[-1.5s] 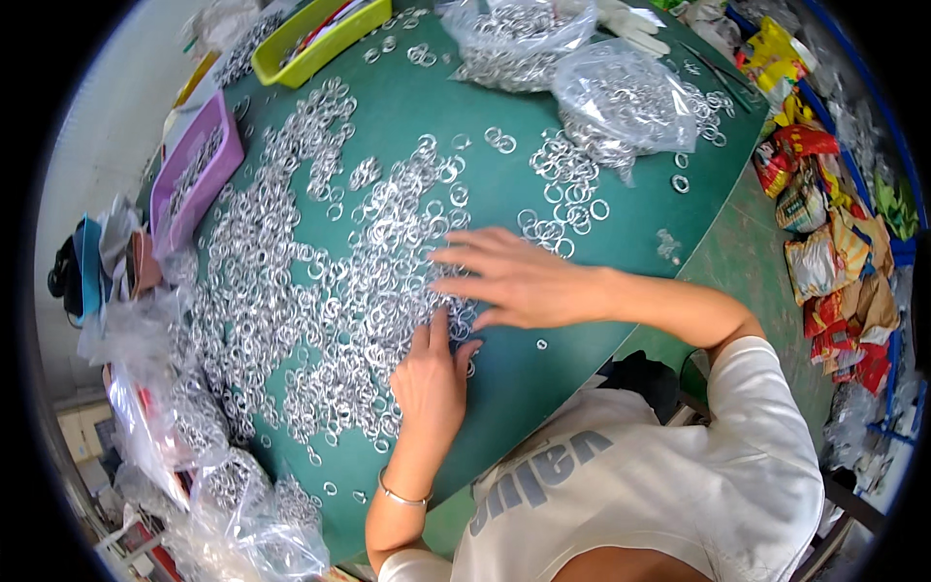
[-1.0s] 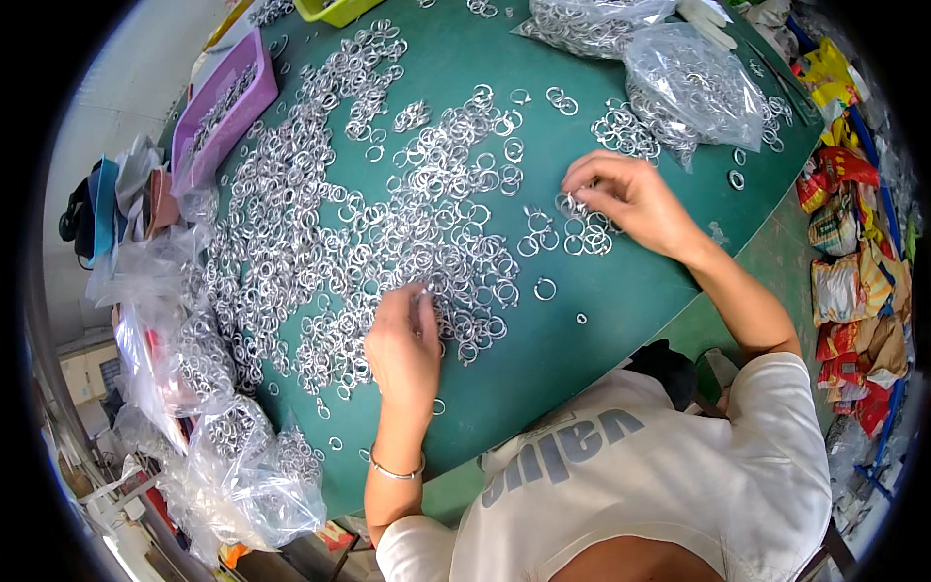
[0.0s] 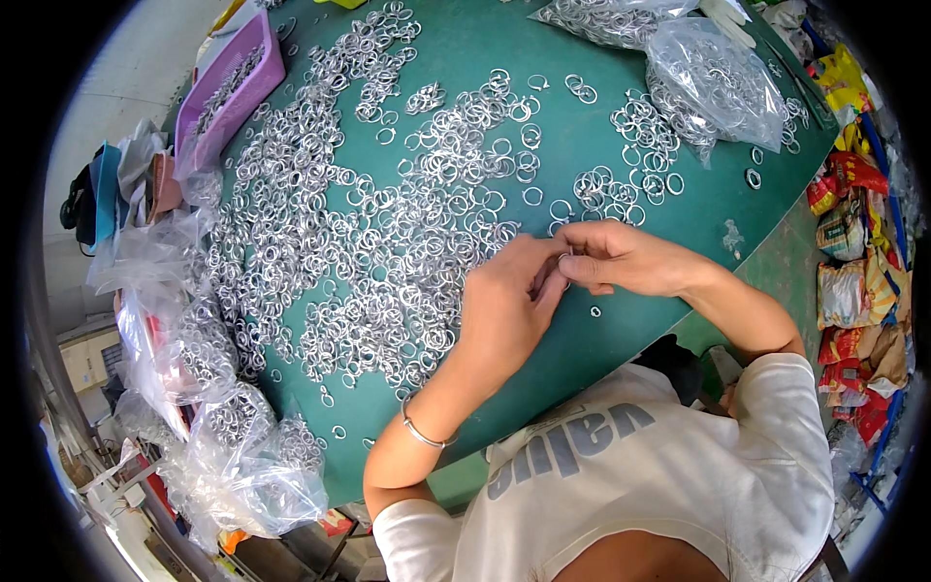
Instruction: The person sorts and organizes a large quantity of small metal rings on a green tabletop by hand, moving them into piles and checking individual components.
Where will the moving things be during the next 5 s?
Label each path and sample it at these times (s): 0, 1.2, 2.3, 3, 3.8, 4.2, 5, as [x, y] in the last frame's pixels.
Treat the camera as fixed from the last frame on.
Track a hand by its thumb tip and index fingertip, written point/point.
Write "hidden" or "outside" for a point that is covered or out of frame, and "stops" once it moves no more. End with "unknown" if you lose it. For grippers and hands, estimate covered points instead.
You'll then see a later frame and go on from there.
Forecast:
handful of silver rings: hidden hidden [409, 148] [508, 249] [495, 209] [495, 209] [488, 203]
handful of silver rings: hidden hidden [637, 195] [575, 191] [591, 131] [585, 123] [574, 107]
left hand: [558, 263]/[553, 247] [558, 239]/[547, 228] [427, 151]/[426, 142] [516, 194]/[547, 215] [510, 181]/[530, 175] [506, 176]/[527, 186] [495, 166]/[516, 157]
right hand: [563, 256]/[554, 264] [574, 225]/[570, 204] [611, 173]/[589, 179] [557, 183]/[562, 189] [577, 131]/[583, 123] [566, 157]/[579, 142] [555, 114]/[554, 103]

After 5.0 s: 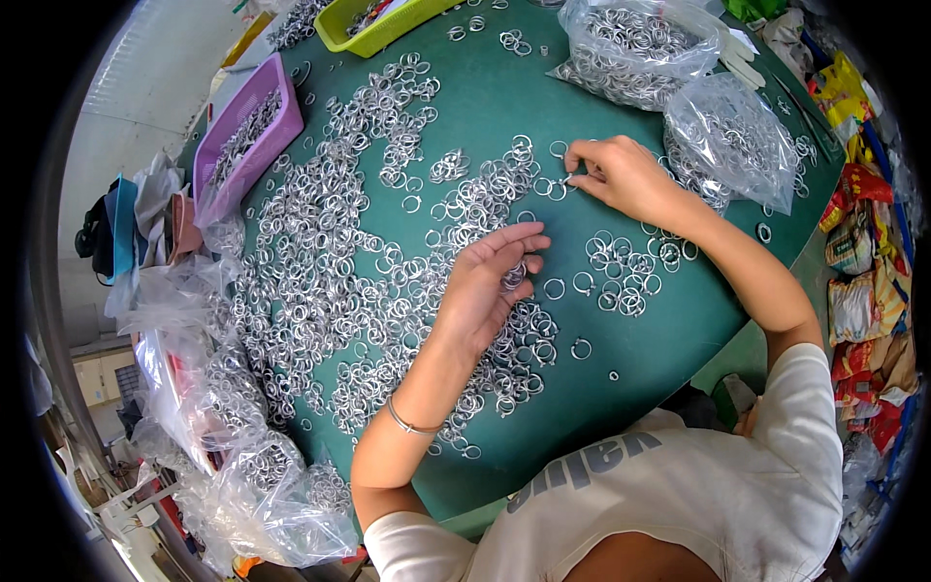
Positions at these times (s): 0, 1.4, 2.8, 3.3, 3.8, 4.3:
handful of silver rings: [514, 275] [518, 287] [513, 307] [528, 325] [524, 330] [460, 247]
handful of silver rings: [594, 172] [619, 157] hidden [564, 216] [559, 197] [559, 197]
left hand: [520, 239]/[539, 227] [527, 250]/[548, 241] [525, 284]/[539, 277] [530, 273]/[560, 302] [529, 315]/[548, 302] [475, 250]/[464, 225]
right hand: [575, 178]/[574, 167] [590, 143]/[568, 145] [551, 218]/[551, 201] [538, 267]/[527, 244] [561, 192]/[560, 178] [566, 184]/[572, 174]

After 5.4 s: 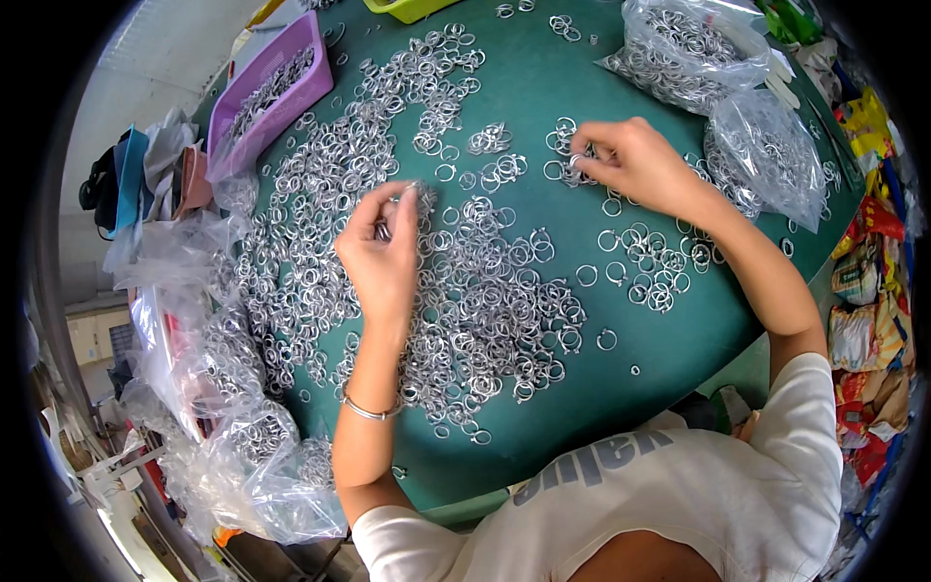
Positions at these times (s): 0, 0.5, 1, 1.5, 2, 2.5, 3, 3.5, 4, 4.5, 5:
handful of silver rings: [390, 215] [386, 213] [359, 231] [394, 234] [438, 272] [440, 274] [439, 287] [444, 288] [448, 289] [449, 294] [451, 297]
small clump of silver rings: [489, 138] [489, 138] [489, 138] [489, 138] [489, 138] [456, 148] [459, 128] [478, 128] [496, 130] [513, 131] [513, 131]
bunch of large silver rings: hidden hidden hidden hidden hidden hidden hidden hidden hidden [524, 106] [486, 118]
left hand: [407, 194]/[404, 188] [414, 192]/[418, 188] [376, 209]/[381, 207] [413, 226]/[413, 217] [434, 222]/[451, 257] [444, 239]/[460, 230] [445, 253]/[461, 244] [448, 257]/[463, 247] [454, 261]/[470, 251] [455, 264]/[471, 254] [456, 268]/[474, 259]
right hand: [584, 166]/[587, 159] [526, 172]/[519, 155] [516, 214]/[503, 186] [466, 222]/[465, 210] [467, 194]/[458, 176] [445, 165]/[449, 148] [430, 151]/[451, 137] [477, 156]/[486, 136] [498, 147]/[489, 136] [502, 83]/[497, 97] [464, 126]/[471, 130]

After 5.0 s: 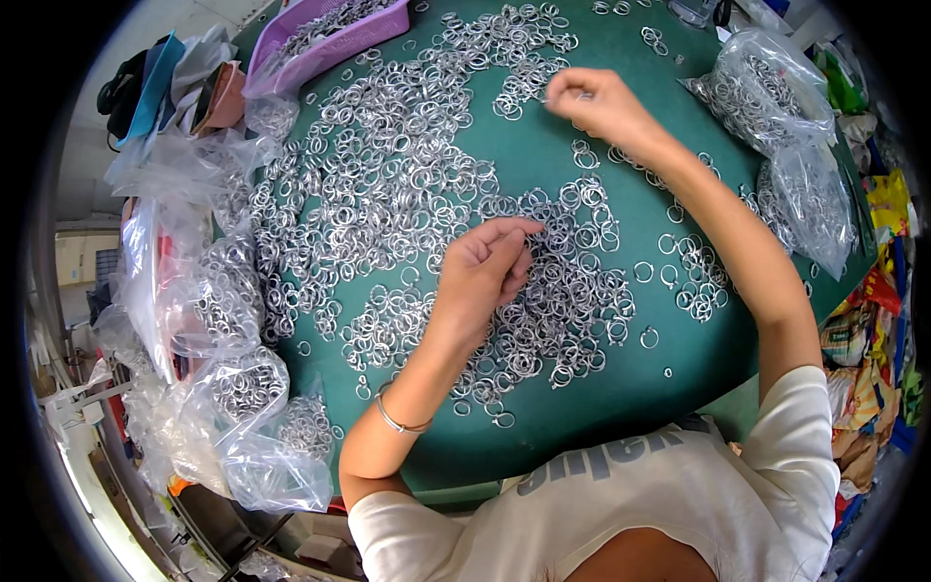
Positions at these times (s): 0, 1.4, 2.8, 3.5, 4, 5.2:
bunch of large silver rings: [579, 97] [650, 137] [648, 153] stops
left hand: [523, 235]/[540, 231] [532, 250]/[548, 244] [528, 262]/[531, 250] [577, 296]/[570, 272] [591, 332]/[595, 312] [586, 365]/[604, 329]
right hand: [554, 99]/[559, 105] [640, 105]/[621, 123] [644, 211]/[640, 189] [640, 239]/[641, 232] [641, 240]/[644, 233] [663, 252]/[653, 236]

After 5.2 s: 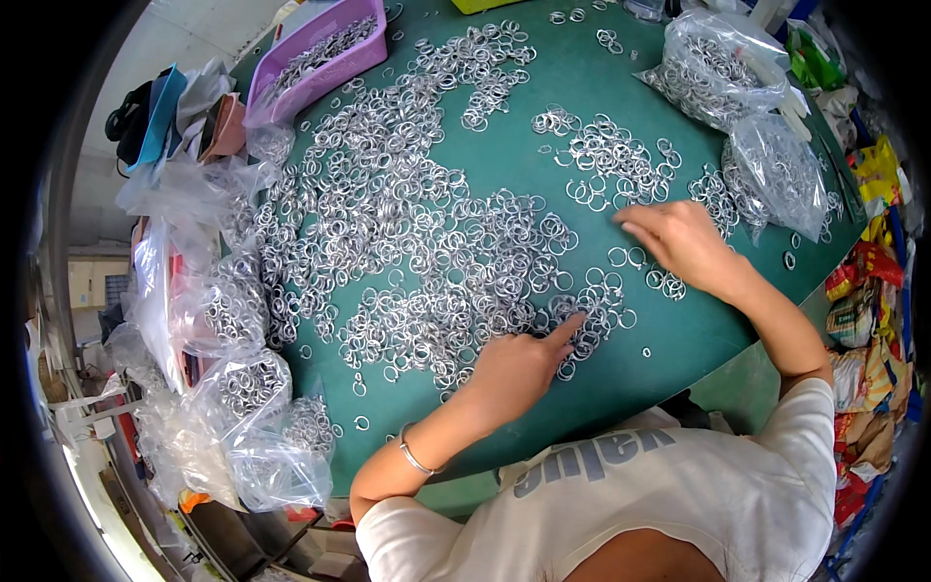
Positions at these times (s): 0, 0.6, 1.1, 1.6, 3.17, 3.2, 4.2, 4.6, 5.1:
small bunch of silver rings: hidden hidden hidden hidden hidden hidden [489, 289] [457, 325] [454, 341]
left hand: [565, 352]/[580, 316] [579, 366]/[574, 320] [499, 335]/[490, 310] [454, 329]/[449, 325] [529, 334]/[516, 292] [524, 331]/[509, 290] [494, 303]/[495, 285] [440, 307]/[452, 317] [431, 308]/[459, 307]
right hand: [630, 236]/[619, 223] [575, 278]/[577, 268] [607, 259]/[564, 234] [589, 236]/[536, 218] [594, 218]/[563, 188] [593, 218]/[560, 188] [586, 252]/[555, 234] [560, 242]/[517, 223] [540, 265]/[488, 243]

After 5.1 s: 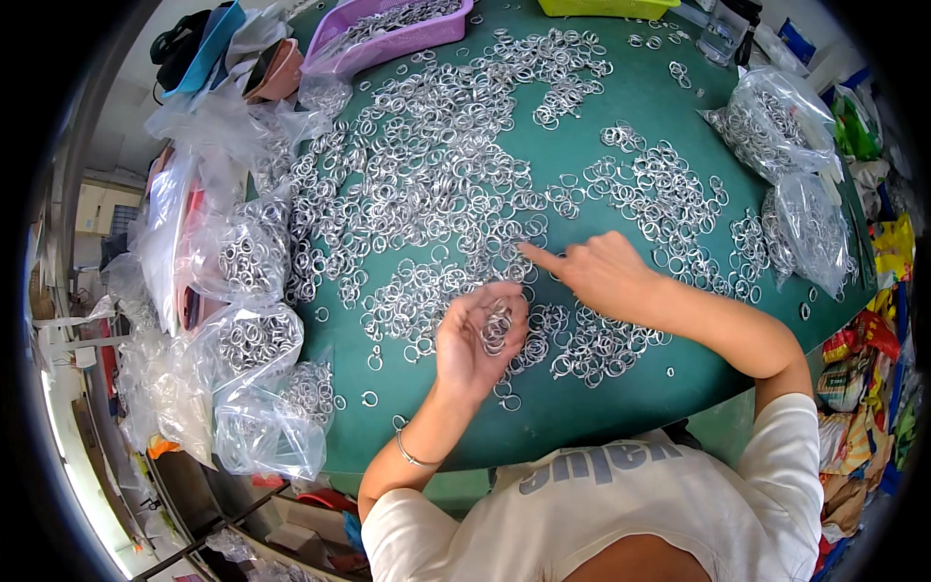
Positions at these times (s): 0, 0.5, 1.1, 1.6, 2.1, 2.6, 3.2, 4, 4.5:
small bunch of silver rings: [495, 329] [481, 337] [492, 307] [500, 282] [458, 305] hidden hidden hidden hidden
handful of silver rings: hidden hidden hidden [571, 267] [576, 237] [580, 211] [550, 241] [562, 257] [562, 264]
left hand: [477, 291]/[507, 295] [489, 310]/[499, 292] [516, 261]/[513, 251] [532, 273]/[535, 269] [478, 286]/[484, 276] [458, 307]/[453, 291] [453, 317]/[446, 302] [469, 316]/[463, 306] [481, 319]/[477, 305]
right hand: [583, 271]/[538, 239] [598, 287]/[545, 260] [541, 250]/[546, 237] [560, 212]/[541, 252] [503, 244]/[503, 230] [557, 214]/[566, 215] [530, 227]/[536, 235] [536, 222]/[520, 238] [548, 221]/[509, 245]

